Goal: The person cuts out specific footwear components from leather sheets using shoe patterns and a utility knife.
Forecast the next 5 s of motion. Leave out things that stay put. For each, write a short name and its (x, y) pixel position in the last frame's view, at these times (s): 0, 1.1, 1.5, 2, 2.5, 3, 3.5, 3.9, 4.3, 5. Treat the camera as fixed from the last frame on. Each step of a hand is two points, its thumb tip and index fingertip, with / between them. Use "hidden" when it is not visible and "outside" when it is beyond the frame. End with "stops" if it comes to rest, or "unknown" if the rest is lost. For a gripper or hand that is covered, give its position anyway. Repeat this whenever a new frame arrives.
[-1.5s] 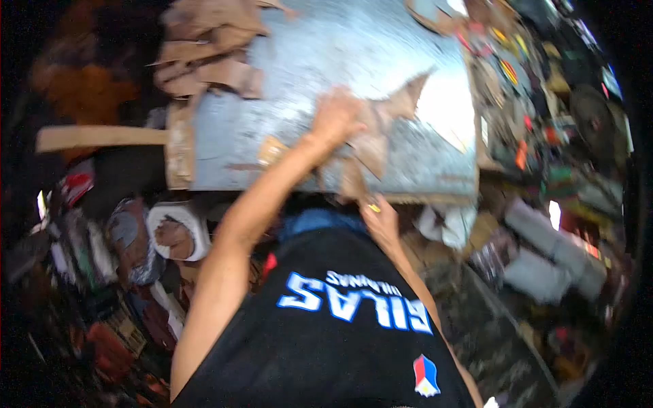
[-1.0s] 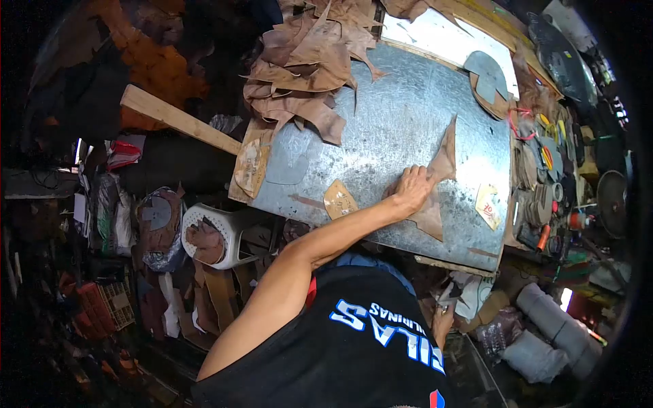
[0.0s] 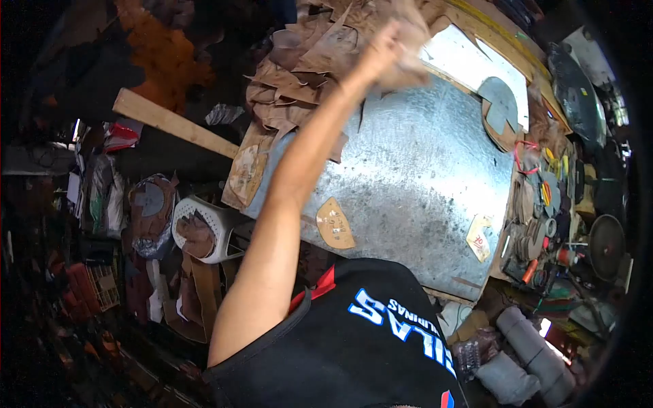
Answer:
large brown leather sheet: hidden (311, 53) (355, 66) (426, 209) (426, 209) (426, 209) (426, 209) (426, 209) (435, 206) (488, 225)
tan and grey shoe pattern: (335, 224) (335, 224) (335, 224) (335, 224) (385, 243) (401, 244) (390, 245) (417, 250) (499, 280) (521, 293)
utility knife: hidden hidden hidden (432, 344) (450, 315) (429, 277) (424, 275) (439, 282) (452, 288) (475, 314)
left hand: (407, 45)/(408, 26) outside (437, 87)/(447, 61) (402, 266)/(409, 245) (343, 255)/(350, 224) (350, 265)/(369, 239) (339, 256)/(362, 240) (371, 229)/(373, 221) (440, 227)/(443, 215) (512, 201)/(506, 194)
right hand: (430, 302)/(433, 303) (413, 295)/(413, 298) (420, 330)/(418, 333) (430, 340)/(430, 340) (447, 307)/(449, 305) (422, 274)/(422, 267) (417, 273)/(418, 264) (384, 270)/(394, 250) (448, 276)/(449, 273) (493, 307)/(494, 301)

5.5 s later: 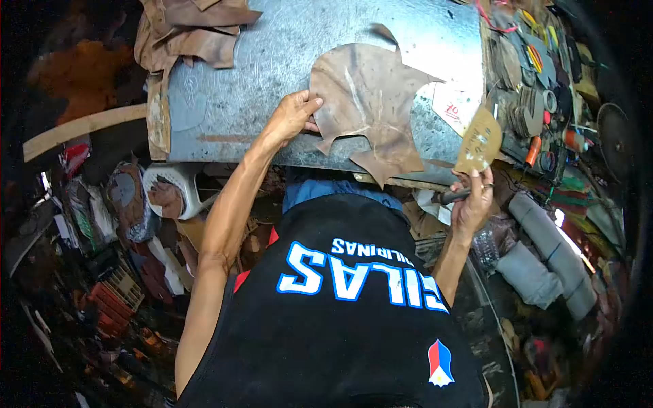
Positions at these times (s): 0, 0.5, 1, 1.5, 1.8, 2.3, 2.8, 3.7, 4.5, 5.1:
large brown leather sheet: (369, 102) (351, 121) stops
tan and grey shoe pattern: (480, 141) (367, 117) (314, 163) (325, 108) (326, 107) (322, 108) (322, 108) (323, 109) (339, 86) (318, 88)
utility knife: (459, 195) (396, 162) (351, 179) (360, 120) (352, 134) (349, 133) (350, 131) (362, 203) (313, 96) (309, 94)
left hand: (321, 99)/(326, 101) (297, 124)/(291, 105) (293, 142)/(297, 133) (314, 102)/(307, 70) (313, 118)/(311, 87) (311, 122)/(307, 86) (311, 124)/(307, 86) (314, 121)/(311, 96) (383, 84)/(347, 84) (357, 122)/(346, 91)
right hand: (475, 171)/(479, 159) (384, 141)/(388, 128) (337, 180)/(338, 178) (346, 120)/(347, 116) (343, 131)/(351, 108) (340, 132)/(348, 111) (341, 131)/(348, 110) (367, 167)/(358, 167) (311, 109)/(314, 92) (304, 99)/(310, 85)

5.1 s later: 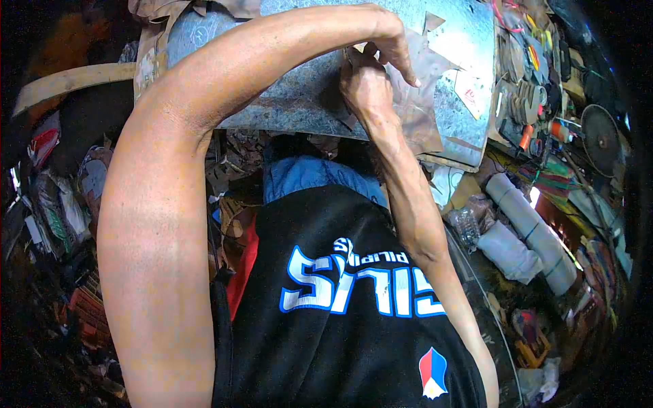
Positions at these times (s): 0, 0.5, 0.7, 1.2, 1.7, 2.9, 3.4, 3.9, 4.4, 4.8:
tan and grey shoe pattern: (367, 53) (366, 68) (365, 75) (362, 81) (368, 95) (362, 72) stops
utility knife: (348, 59) (346, 72) (346, 82) (346, 92) (352, 114) (359, 43) (374, 49) (386, 58) (387, 76) (386, 93)
left hand: (413, 93)/(385, 62) (416, 92)/(381, 65) (416, 95)/(380, 68) (408, 94)/(376, 73) (355, 87)/(370, 63) (350, 94)/(354, 62) stops
right hand: (344, 63)/(347, 51) (346, 81)/(348, 72) (350, 94)/(351, 87) (355, 107)/(354, 94) (358, 124)/(356, 108) (371, 45)/(362, 36) (387, 53)/(377, 45) (396, 65)/(389, 56) (391, 79)/(389, 69) (390, 97)/(390, 89)

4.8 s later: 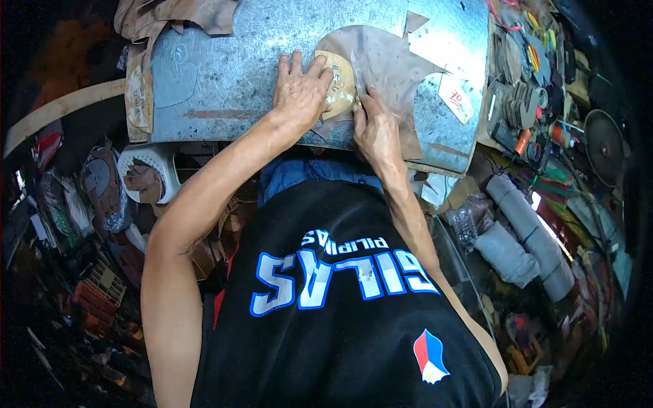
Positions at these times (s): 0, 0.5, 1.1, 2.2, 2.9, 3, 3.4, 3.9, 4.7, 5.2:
utility knife: (358, 103) (368, 127) (332, 124) (352, 110) (358, 98) (358, 98) (358, 94) (364, 81) (382, 97) (395, 95)
left hand: (323, 104)/(329, 71) (323, 104)/(326, 68) (318, 102)/(323, 67) (318, 105)/(321, 65) (315, 107)/(322, 68) (315, 109)/(322, 69) (315, 106)/(321, 69) (317, 108)/(323, 69) (343, 47)/(323, 26) (317, 31)/(313, 28)
right hand: (361, 107)/(363, 98) (373, 131)/(372, 118) (352, 127)/(337, 119) (365, 109)/(351, 104) (372, 91)/(350, 87) (370, 93)/(348, 87) (368, 85)/(357, 85) (380, 82)/(366, 77) (393, 84)/(377, 94) (377, 88)/(374, 90)

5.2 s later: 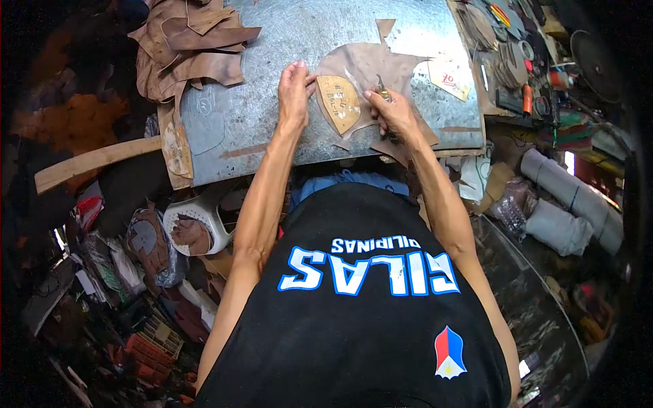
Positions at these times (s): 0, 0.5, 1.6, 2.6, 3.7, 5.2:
large brown leather sheet: (371, 82) (371, 82) (371, 82) (378, 90) (350, 114) (315, 85)
tan and grey shoe pattern: (339, 103) (344, 101) (390, 111) (437, 93) (436, 98) (348, 64)
utility knife: (385, 95) (383, 94) (417, 107) (460, 113) (468, 113) (362, 43)
half-moon leather cutout: hidden (336, 126) (321, 60) (424, 20) stops
left hand: (303, 63)/(302, 62) (339, 98)/(334, 87) (320, 52)/(310, 41) (333, 68)/(328, 51) (348, 57)/(358, 51) (260, 100)/(251, 106)
right hand: (368, 94)/(368, 98) (367, 99)/(368, 99) (411, 115)/(409, 95) (447, 112)/(445, 103) (453, 104)/(453, 95) (363, 51)/(354, 39)

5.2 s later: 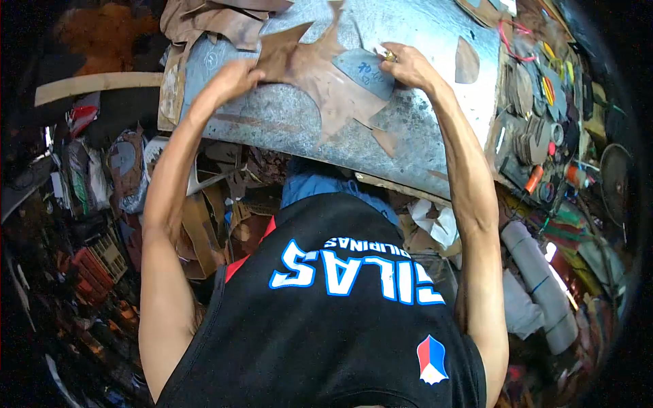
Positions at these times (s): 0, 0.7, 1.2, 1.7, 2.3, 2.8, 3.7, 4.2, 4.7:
large brown leather sheet: (321, 80) (353, 95) stops
tan and grey shoe pattern: (364, 71) (444, 142) (434, 87) (422, 95) (389, 69) (341, 107) (335, 119) (341, 115) (340, 114)
utility knife: (388, 56) (459, 177) (461, 123) (453, 123) (438, 98) (374, 141) (363, 164) (371, 153) (371, 151)
left hand: (263, 75)/(253, 78) (349, 39)/(346, 15) (390, 203)/(402, 169) (324, 136)/(316, 111) (298, 119)/(294, 108) (324, 119)/(312, 93) (327, 132)/(314, 102) (332, 127)/(323, 98) (332, 127)/(318, 99)
right hand: (384, 64)/(382, 49) (455, 159)/(462, 152) (449, 104)/(455, 95) (441, 108)/(443, 100) (415, 82)/(415, 69) (370, 141)/(367, 120) (363, 168)/(358, 135) (371, 161)/(367, 128) (370, 158)/(365, 125)

